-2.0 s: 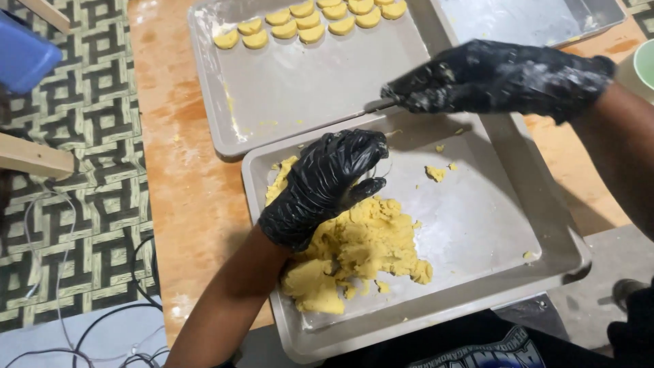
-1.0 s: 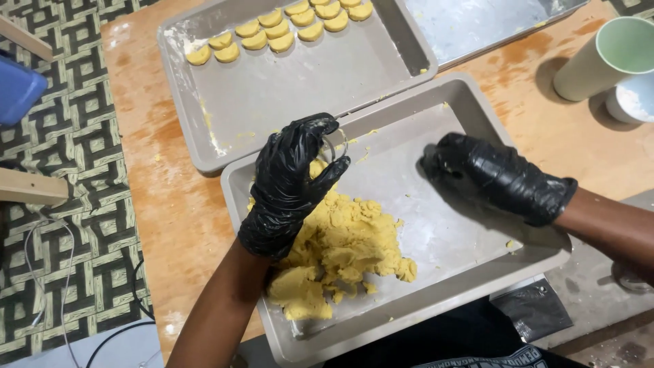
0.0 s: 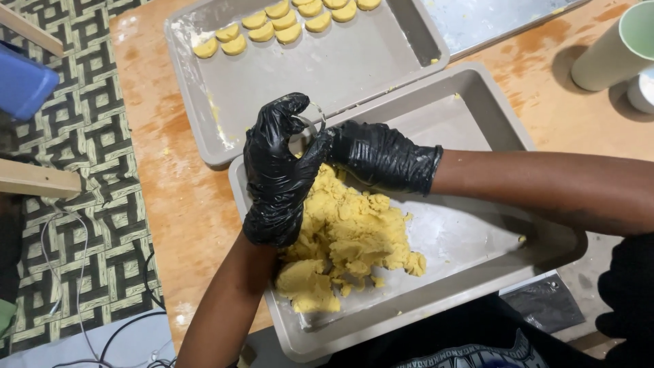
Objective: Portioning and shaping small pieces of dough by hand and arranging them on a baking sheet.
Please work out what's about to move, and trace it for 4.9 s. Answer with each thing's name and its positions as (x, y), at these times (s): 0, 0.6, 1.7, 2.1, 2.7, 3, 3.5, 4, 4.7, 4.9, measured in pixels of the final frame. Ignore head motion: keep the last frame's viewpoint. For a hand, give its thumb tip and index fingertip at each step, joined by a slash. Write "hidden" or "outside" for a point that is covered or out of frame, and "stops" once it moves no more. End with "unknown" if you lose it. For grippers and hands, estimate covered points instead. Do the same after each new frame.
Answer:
small metal cookie cutter: (309, 122) (311, 125) (311, 129) (314, 126) (316, 129) (317, 128) (317, 137) stops
small lump of yellow dough: hidden hidden hidden (429, 193) (454, 201) (450, 191) (442, 171) (434, 165) (435, 162) (426, 158)
left hand: (334, 130)/(305, 103) (335, 129)/(305, 102) (332, 135)/(307, 106) (333, 137)/(310, 107) (334, 136)/(311, 108) (337, 138)/(313, 108) (337, 143)/(315, 115) stops
right hand: (338, 166)/(326, 150) (339, 180)/(327, 166) (394, 236)/(384, 201) (424, 198)/(424, 182) (448, 213)/(441, 190) (407, 243)/(401, 222) (453, 203)/(436, 176) (441, 144)/(428, 139) (447, 179)/(442, 144) (434, 160)/(430, 143)

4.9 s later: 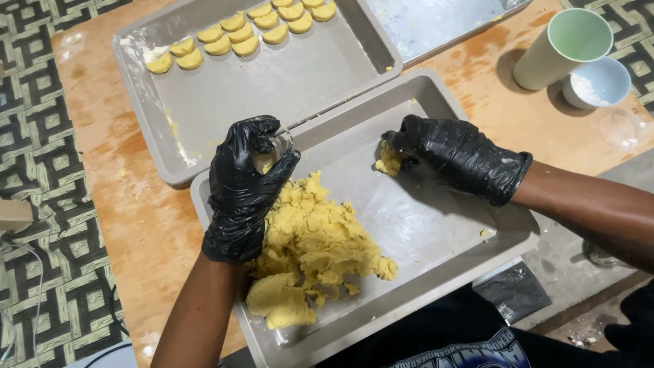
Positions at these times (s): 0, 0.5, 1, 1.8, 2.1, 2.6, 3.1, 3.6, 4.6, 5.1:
small lump of yellow dough: (388, 159) (357, 175) (363, 174) (353, 183) (356, 140) (354, 150) (350, 152) (349, 156) (354, 162) (355, 157)
right hand: (396, 161)/(392, 145) (356, 173)/(364, 160) (370, 138)/(359, 153) (342, 196)/(343, 177) (354, 163)/(350, 145) (357, 142)/(351, 138) (347, 139)/(342, 137) (347, 152)/(340, 141) (337, 150)/(335, 145) (357, 143)/(352, 133)

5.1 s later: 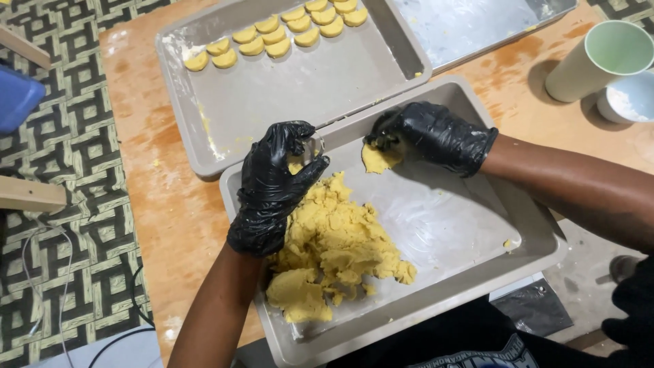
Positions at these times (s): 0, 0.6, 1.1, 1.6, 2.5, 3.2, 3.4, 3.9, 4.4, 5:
small lump of yellow dough: (379, 157) (377, 156) (370, 162) (378, 152) (371, 157) (371, 157) (372, 158) (373, 184) (400, 166) (396, 138)
left hand: (325, 156)/(309, 128) (325, 157)/(309, 130) (327, 159)/(311, 131) (326, 157)/(311, 130) (328, 156)/(312, 130) (329, 160)/(314, 130) (331, 161)/(316, 131) (332, 161)/(316, 132) (336, 166)/(320, 134) (330, 161)/(316, 133)
right hand: (383, 144)/(378, 134) (394, 154)/(385, 138) (371, 169)/(367, 147) (378, 165)/(370, 128) (387, 181)/(387, 171) (414, 157)/(412, 115) (388, 163)/(378, 135) (364, 189)/(359, 170) (383, 150)/(378, 155) (390, 124)/(382, 120)

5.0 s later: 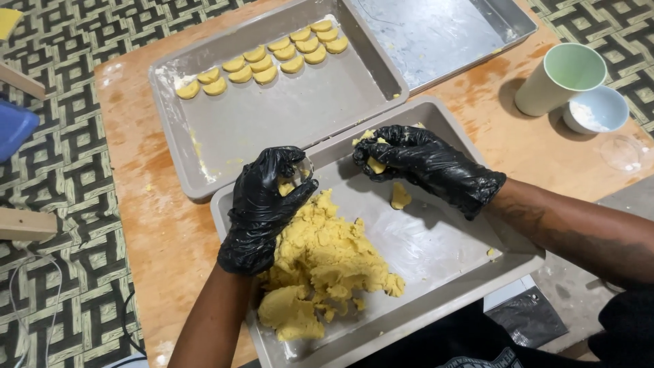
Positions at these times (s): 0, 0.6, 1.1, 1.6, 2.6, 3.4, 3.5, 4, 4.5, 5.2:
small metal cookie cutter: (301, 170) (303, 171) (301, 171) (353, 144) (355, 177) (352, 179) (351, 180) (352, 179) (349, 178) (349, 171)
small lump of yellow dough: (374, 158) (407, 156) (403, 160) (389, 112) (361, 144) (360, 158) (361, 160) (357, 160) (359, 168) (373, 152)
left hand: (316, 181)/(301, 156) (319, 182)/(304, 155) (320, 182)/(304, 154) (359, 165)/(354, 126) (343, 176)/(342, 169) (347, 176)/(342, 177) (348, 176)/(344, 176) (348, 180)/(342, 177) (344, 177)/(339, 179) (353, 182)/(341, 174)
right hand: (367, 146)/(360, 142) (385, 129)/(383, 149) (388, 142)/(386, 144) (378, 119)/(378, 113) (367, 138)/(368, 129) (356, 172)/(355, 163) (359, 171)/(359, 165) (354, 168)/(355, 160) (360, 157)/(360, 152) (361, 151)/(362, 148)

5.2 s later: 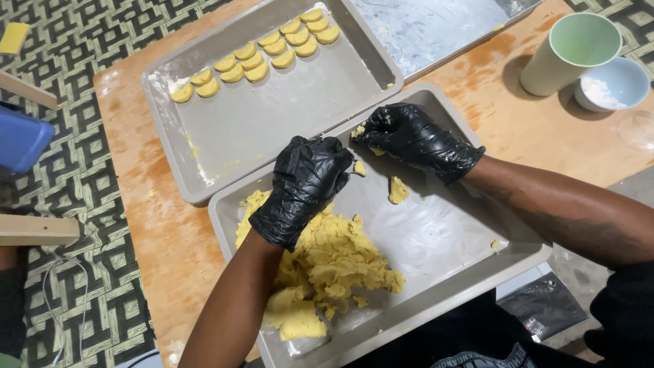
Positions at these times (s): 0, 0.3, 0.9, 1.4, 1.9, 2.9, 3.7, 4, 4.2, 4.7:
small lump of yellow dough: (372, 145) (372, 151) (361, 137) (366, 143) (359, 150) (343, 155) (350, 149) (342, 152) (344, 154) (350, 158)
left hand: (353, 177)/(340, 170) (353, 170)/(344, 168) (355, 186)/(347, 161) (342, 188)/(343, 161) (344, 183)/(340, 172) (350, 154)/(340, 179) (342, 180)/(338, 170) (346, 175)/(336, 172) (345, 175)/(338, 174) (351, 173)/(344, 173)
right hand: (359, 145)/(360, 143) (356, 150)/(375, 159) (368, 145)/(371, 155) (376, 149)/(377, 154) (368, 155)/(371, 153) (369, 164)/(368, 159) (356, 159)/(358, 149) (346, 166)/(345, 160) (347, 166)/(349, 160) (344, 178)/(361, 173)

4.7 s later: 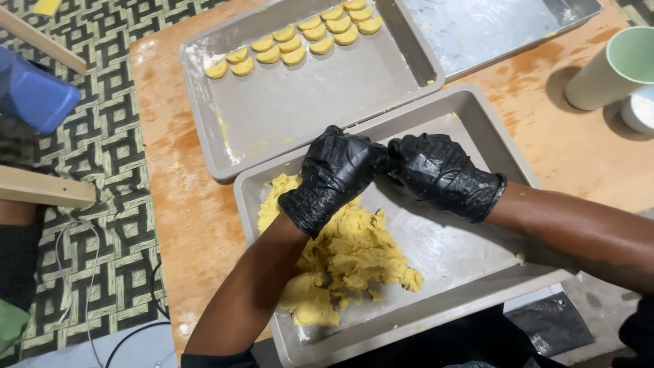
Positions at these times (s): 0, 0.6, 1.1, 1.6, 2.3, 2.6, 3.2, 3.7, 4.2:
small lump of yellow dough: (389, 150) (397, 155) (391, 157) (397, 162) stops
left hand: (383, 166)/(376, 165) (375, 171)/(376, 161) (375, 170)/(375, 160) (369, 173)/(372, 165) (377, 172)/(379, 157) (381, 177)/(380, 161) (379, 173)/(371, 164) stops
right hand: (378, 170)/(395, 167) (388, 149)/(394, 151) (397, 158)/(400, 145) (407, 165)/(402, 154) (400, 161)/(396, 152) (397, 160)/(394, 152) (387, 159)/(389, 152) (394, 155)/(402, 153) (405, 149)/(406, 133)

